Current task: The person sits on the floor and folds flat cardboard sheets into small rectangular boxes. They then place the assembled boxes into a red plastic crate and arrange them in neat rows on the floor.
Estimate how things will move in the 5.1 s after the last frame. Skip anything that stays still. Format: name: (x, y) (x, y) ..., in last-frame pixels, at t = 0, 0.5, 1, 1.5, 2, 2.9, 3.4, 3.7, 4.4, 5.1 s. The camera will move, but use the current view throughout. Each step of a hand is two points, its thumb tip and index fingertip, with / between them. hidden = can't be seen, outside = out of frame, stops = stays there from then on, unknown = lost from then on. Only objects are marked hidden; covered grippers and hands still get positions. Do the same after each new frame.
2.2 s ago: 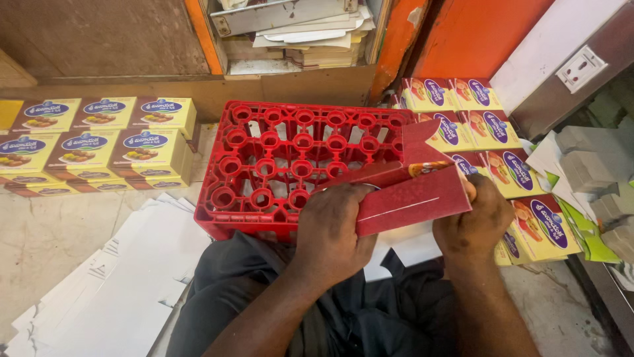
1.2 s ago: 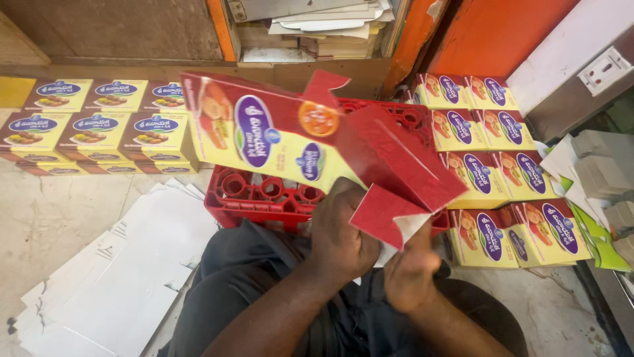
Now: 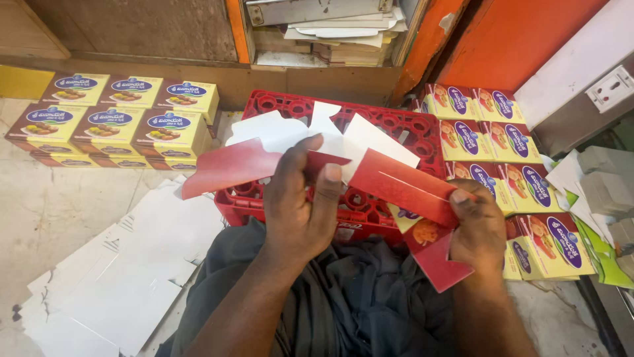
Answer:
yellow and maroon sweet box: (347, 174) (348, 151) (353, 163) (352, 174) (356, 179) (363, 206) (349, 229) (353, 233) (369, 251) (325, 146)
left hand: (334, 170)/(320, 142) (371, 193)/(375, 168) (375, 208)/(378, 181) (375, 213)/(378, 191) (371, 212)/(377, 194) (391, 272)/(389, 244) (344, 187)/(344, 182) (346, 180)/(344, 176) (359, 192)/(364, 191) (403, 220)/(387, 183)
right hand: (459, 193)/(451, 188) (434, 205)/(447, 198) (434, 212)/(446, 206) (430, 210)/(441, 204) (427, 206)/(436, 202) (426, 197)/(439, 178) (410, 196)/(409, 192) (411, 195)/(409, 194) (416, 200)/(408, 196) (415, 201)/(424, 179)

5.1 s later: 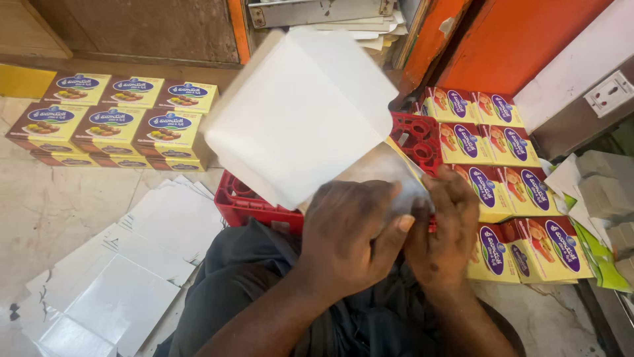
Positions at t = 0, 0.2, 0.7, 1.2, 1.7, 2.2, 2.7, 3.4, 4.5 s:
yellow and maroon sweet box: (332, 144) (311, 149) (411, 137) (428, 141) (440, 142) (442, 137) (447, 131) (379, 149) (351, 130)
left hand: (409, 218)/(393, 181) (372, 186)/(354, 159) (397, 224)/(403, 184) (379, 192)/(375, 180) (376, 200)/(378, 190) (375, 208)/(378, 187) (364, 183)/(350, 161) (357, 183)/(349, 163) (359, 182)/(329, 154)
right hand: (419, 201)/(429, 179) (363, 243)/(391, 192) (409, 197)/(433, 155) (448, 175)/(446, 166) (421, 187)/(446, 163) (419, 196)/(463, 168) (434, 179)/(435, 161) (473, 177)/(468, 156) (393, 197)/(398, 191)

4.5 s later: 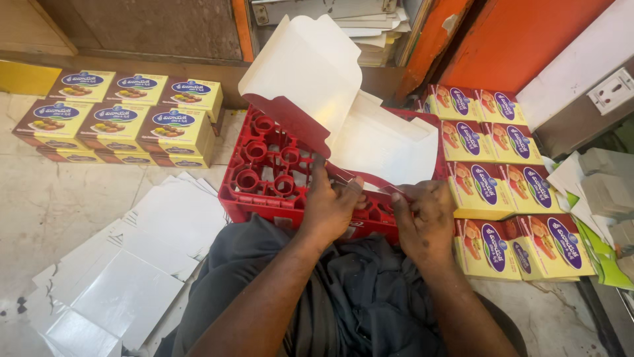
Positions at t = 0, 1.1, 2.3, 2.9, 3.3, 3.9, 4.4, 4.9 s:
yellow and maroon sweet box: (352, 129) (345, 137) (392, 148) (375, 169) (385, 164) (382, 165) (376, 161) (375, 161)
left hand: (359, 180)/(330, 153) (304, 155)/(279, 134) (366, 199)/(382, 171) (356, 186)/(356, 173) (365, 197)/(358, 167) (364, 189)/(362, 178) (360, 192)/(360, 174) (350, 186)/(356, 169)
right hand: (393, 195)/(398, 190) (401, 183)/(427, 161) (401, 193)/(437, 155) (429, 185)/(444, 155) (417, 192)/(423, 170) (413, 188)/(420, 173) (411, 195)/(411, 172) (404, 192)/(424, 162)

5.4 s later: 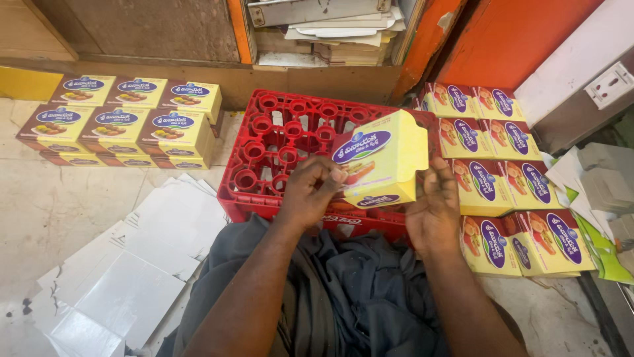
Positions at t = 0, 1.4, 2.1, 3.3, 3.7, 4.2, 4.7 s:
yellow and maroon sweet box: (381, 161) (368, 174) (366, 164) (510, 249) (496, 235) (492, 243) (492, 243)
left hand: (343, 176)/(330, 184) (361, 207)/(363, 177) (339, 181)/(348, 166) (396, 205)/(390, 181) (378, 199)/(369, 173) (146, 243)/(123, 231) (153, 244)/(122, 232)
right hand: (429, 179)/(427, 160) (415, 182)/(414, 163) (386, 196)/(385, 177) (494, 277)/(524, 265) (475, 265)/(501, 250) (470, 223)/(482, 222) (427, 209)/(453, 201)

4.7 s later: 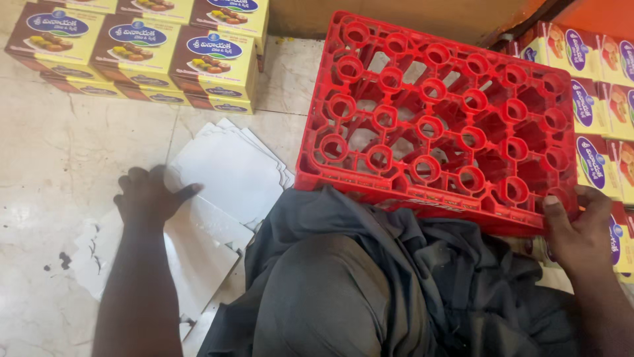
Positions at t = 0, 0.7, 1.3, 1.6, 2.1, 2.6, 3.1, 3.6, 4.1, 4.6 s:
yellow and maroon sweet box: (609, 243) (609, 243) (609, 243) (616, 230) outside (371, 104) (132, 163) (77, 122) (55, 107) hidden
stack of flat white cardboard sheets: (188, 228) (144, 315) (162, 303) stops
left hand: (199, 190)/(161, 172) (115, 297)/(51, 297) outside/(599, 253) (606, 248)/(574, 228) outside (333, 180)/(305, 143) (94, 182)/(41, 176) (102, 146)/(70, 126) (87, 130)/(57, 101) outside
right hand: (547, 198)/(583, 193) (622, 213)/(633, 193) outside (628, 268)/(627, 273) outside (436, 214)/(451, 162) (263, 248)/(259, 217) (277, 241)/(259, 219) (395, 217)/(382, 204) outside

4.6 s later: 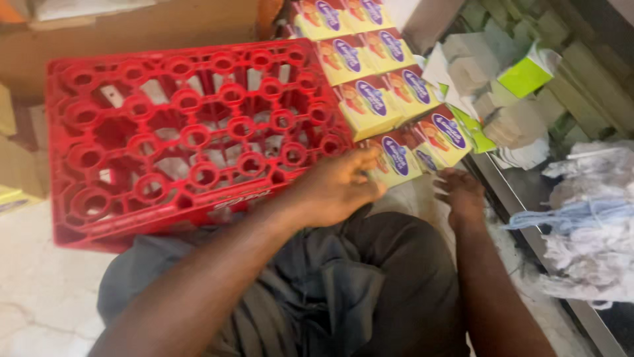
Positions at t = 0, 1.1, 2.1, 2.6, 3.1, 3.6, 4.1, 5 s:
yellow and maroon sweet box: (392, 161) (313, 145) outside outside outside outside outside hidden
yellow and maroon sweet box: (442, 137) (442, 137) (442, 137) (442, 137) (433, 144) (439, 140) (33, 221) (36, 235)
left hand: (381, 188)/(377, 151) (318, 259)/(265, 201) outside (83, 180)/(15, 161) (462, 168)/(440, 140) (430, 150)/(408, 137) outside (21, 243)/outside
right hand: (450, 175)/(446, 173) (357, 202)/(349, 170) outside (346, 176)/(336, 160) (455, 166)/(445, 170) (473, 164)/(466, 159) (62, 321)/(62, 250) (233, 277)/(222, 264)

